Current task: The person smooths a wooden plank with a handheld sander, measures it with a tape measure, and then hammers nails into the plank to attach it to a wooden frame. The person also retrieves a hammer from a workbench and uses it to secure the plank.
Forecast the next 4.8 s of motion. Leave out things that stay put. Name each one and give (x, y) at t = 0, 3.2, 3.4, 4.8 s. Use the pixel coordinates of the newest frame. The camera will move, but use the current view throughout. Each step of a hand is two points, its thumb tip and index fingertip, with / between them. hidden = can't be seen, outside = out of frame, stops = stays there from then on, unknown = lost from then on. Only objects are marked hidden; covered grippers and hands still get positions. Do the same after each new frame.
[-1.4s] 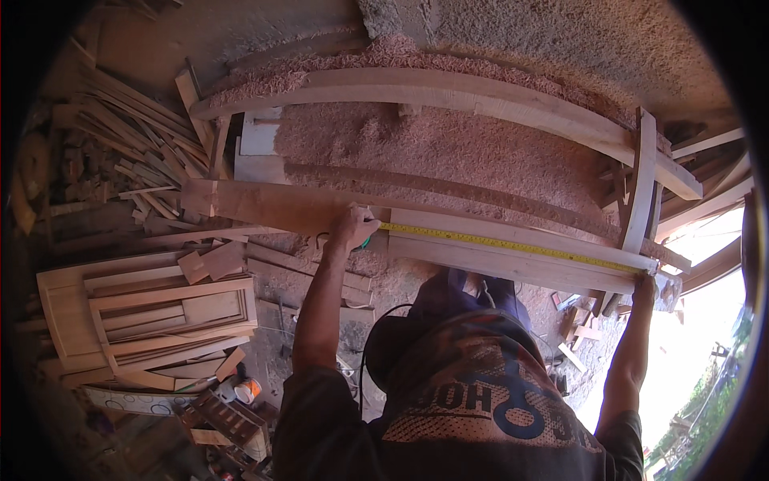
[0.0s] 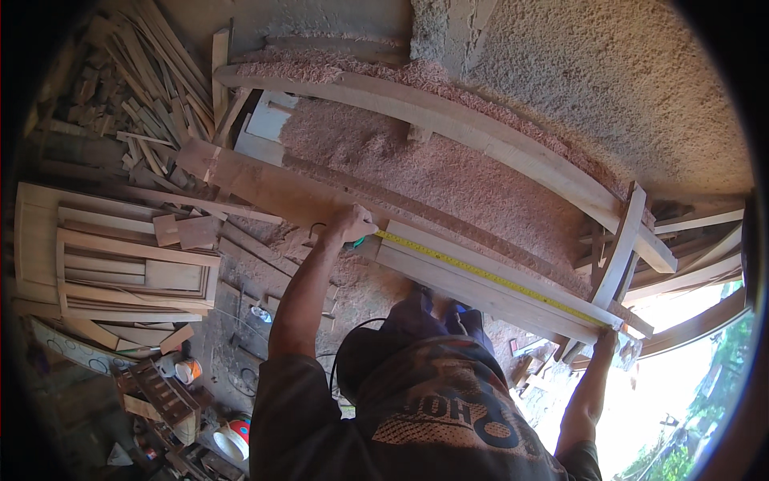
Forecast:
left hand: (375, 231)/(369, 227) (373, 227)/(363, 227) (354, 225)/(343, 224) (383, 223)/(376, 222)
right hand: (603, 330)/(604, 327) (602, 329)/(599, 325) (597, 316)/(594, 315) (612, 332)/(611, 331)

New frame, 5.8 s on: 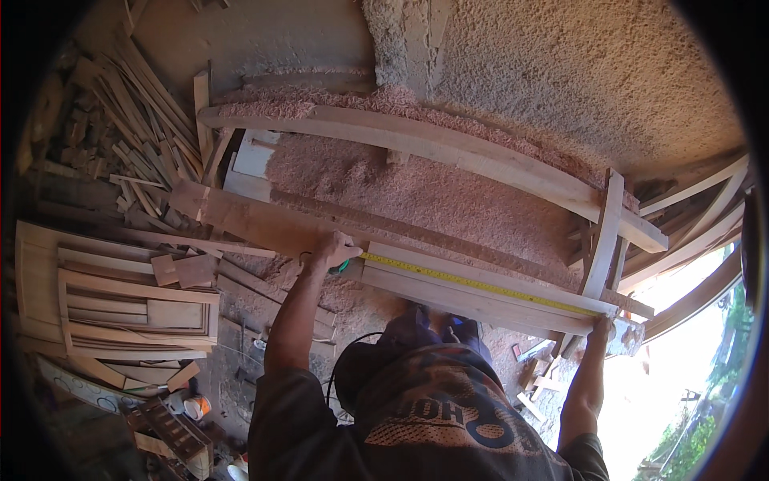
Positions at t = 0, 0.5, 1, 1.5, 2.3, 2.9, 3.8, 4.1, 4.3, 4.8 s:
green tape measure: (344, 261) (337, 265) (350, 274) (511, 319) (611, 342) stops
pale wooden plank: (490, 278) (490, 278) (490, 278) (490, 278) (519, 279) (540, 309) (539, 295) (514, 292) (515, 292) (509, 284)
pale wooden plank: (483, 302) (483, 302) (483, 302) (483, 302) (512, 298) (530, 320) hidden hidden hidden hidden
tapered wooden slat: (606, 238) (606, 238) (606, 238) (606, 238) (606, 238) (606, 238) (606, 238) (606, 238) (606, 238) (585, 255)
left hand: (359, 252)/(351, 251) (355, 255)/(345, 253) (354, 252)/(345, 256) (512, 286)/(507, 281) (488, 280)/(480, 261) (486, 303)/(498, 278) (446, 295)/(487, 262) (430, 291)/(467, 264) (430, 292)/(466, 264) (434, 290)/(476, 260)
right hand: (604, 311)/(600, 312) (599, 312)/(596, 314) (601, 310)/(598, 310) (519, 307)/(514, 296) (605, 344)/(606, 353) (547, 303)/(555, 320) (528, 295)/(522, 302) (509, 302)/(493, 305) (508, 312)/(494, 311) (543, 333)/(548, 337)

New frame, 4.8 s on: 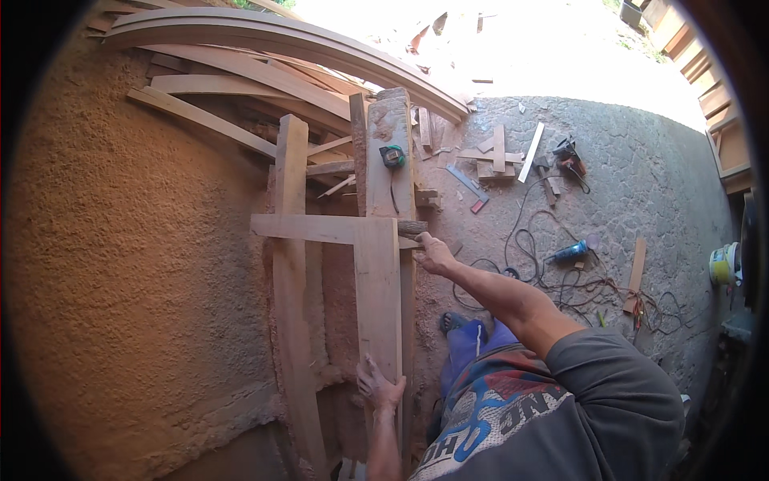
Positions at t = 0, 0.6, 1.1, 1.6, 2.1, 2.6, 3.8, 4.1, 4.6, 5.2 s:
green tape measure: (393, 156) (393, 156) (393, 156) (393, 156) (356, 177) (340, 195) (380, 116) (391, 97) (404, 102) (404, 102)
pale wooden plank: (380, 313) (385, 310) (382, 305) (388, 288) (389, 282) (381, 266) (350, 173) (372, 170) (502, 172) (502, 172)
left hand: (403, 378)/(365, 356) (407, 376)/(371, 351) (411, 372)/(371, 351) (413, 329)/(374, 303) (415, 330)/(383, 303) (413, 320)/(383, 288) (408, 223)/(380, 196) (403, 228)/(374, 201) (513, 222)/(495, 175) (701, 287)/(713, 218)
right hand: (416, 251)/(421, 238) (421, 236)/(424, 227) (418, 225)/(422, 220) (407, 211)/(394, 192) (367, 195)/(358, 188) (346, 230)/(330, 211) (389, 114)/(384, 100) (390, 113)/(405, 88) (505, 211)/(509, 195) (698, 270)/(710, 268)

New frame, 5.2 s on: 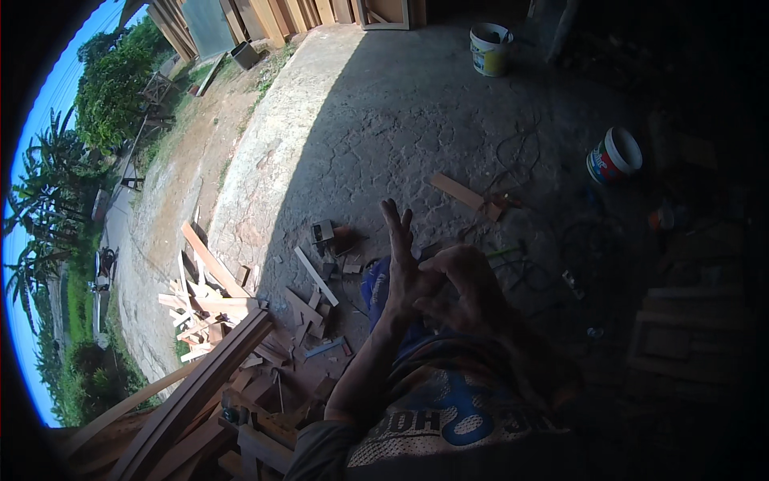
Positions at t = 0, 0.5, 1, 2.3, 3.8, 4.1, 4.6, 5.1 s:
black plastic bag: hidden hidden hidden hidden (659, 57) (653, 64) (653, 62) (649, 73)
left hand: (458, 264)/(381, 202) (412, 132)/(388, 113) (454, 51)/(460, 50) (606, 24)/(605, 22) (640, 45)/(633, 39) (644, 53)/(637, 50) (651, 55)/(645, 51) (650, 57)/(644, 55)
right hand: (421, 298)/(429, 270) (385, 130)/(398, 130) (435, 47)/(443, 50) (595, 5)/(598, 10) (655, 61)/(655, 64) (651, 69)/(651, 75) (649, 65)/(647, 64) (643, 75)/(644, 76)

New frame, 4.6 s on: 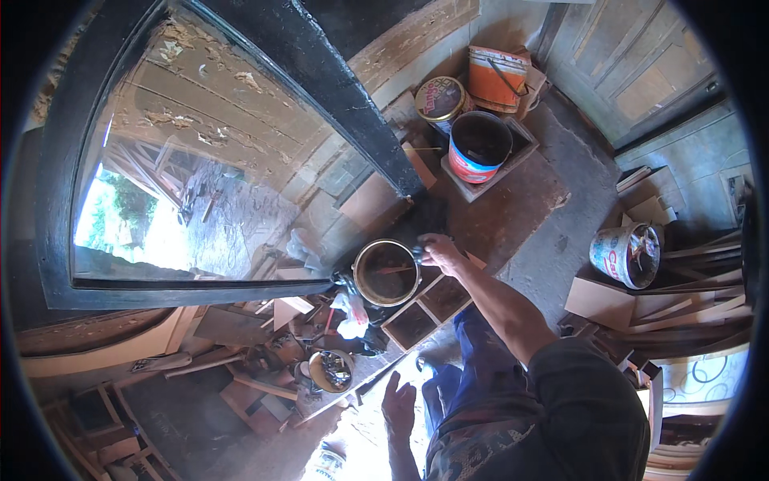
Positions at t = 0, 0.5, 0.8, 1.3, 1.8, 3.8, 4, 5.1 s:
long metal nails: hidden hidden hidden hidden (462, 227) (413, 451) (412, 459) hidden
black plastic bag: (423, 234) (435, 224) (441, 235) (438, 236) (448, 231) hidden hidden hidden
left hand: (410, 387)/(391, 374) (417, 401)/(398, 392) (427, 407)/(409, 400) (430, 406)/(410, 399) (428, 390)/(412, 379) (413, 442)/(414, 433) (411, 459)/(413, 457) outside
right hand: (421, 246)/(416, 243) (427, 238)/(431, 232) (437, 230)/(434, 233) (451, 235)/(452, 231) (472, 224)/(475, 225) (418, 461)/(412, 461) outside outside

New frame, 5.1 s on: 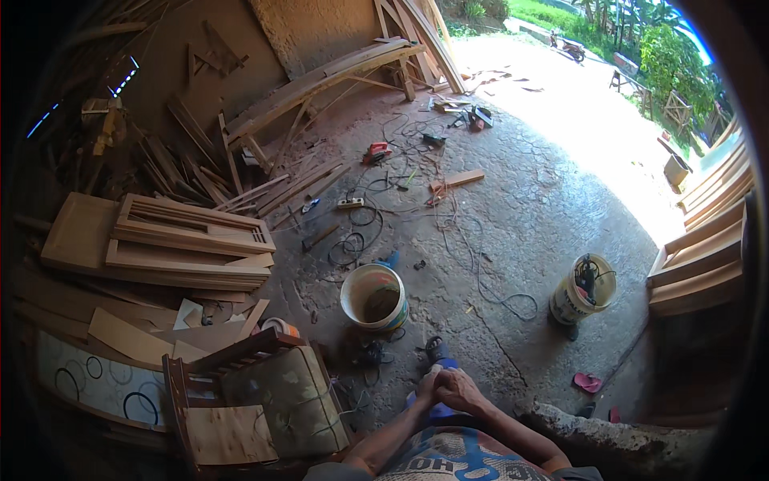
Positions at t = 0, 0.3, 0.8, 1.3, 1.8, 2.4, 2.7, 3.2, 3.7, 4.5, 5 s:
long metal nails: hidden hidden hidden hidden (366, 87) (373, 75) (382, 62) (388, 53) (383, 47) (395, 41) (400, 37)
left hand: (452, 379)/(443, 371) (445, 308)/(437, 307) (427, 249)/(422, 248) (404, 142)/(384, 142) (376, 86)/(360, 85) (381, 77)/(368, 73) (389, 63)/(377, 60) (392, 56)/(386, 50) (382, 49)/(384, 44) (397, 43)/(396, 40) (405, 39)/(402, 36)
right hand: (442, 387)/(439, 385) (434, 298)/(436, 296) (417, 207)/(420, 210) (397, 133)/(396, 130) (369, 93)/(366, 85) (375, 76)/(372, 74) (382, 60)/(380, 60) (384, 52)/(385, 52) (377, 44)/(379, 47) (391, 39)/(391, 39) (399, 34)/(399, 35)

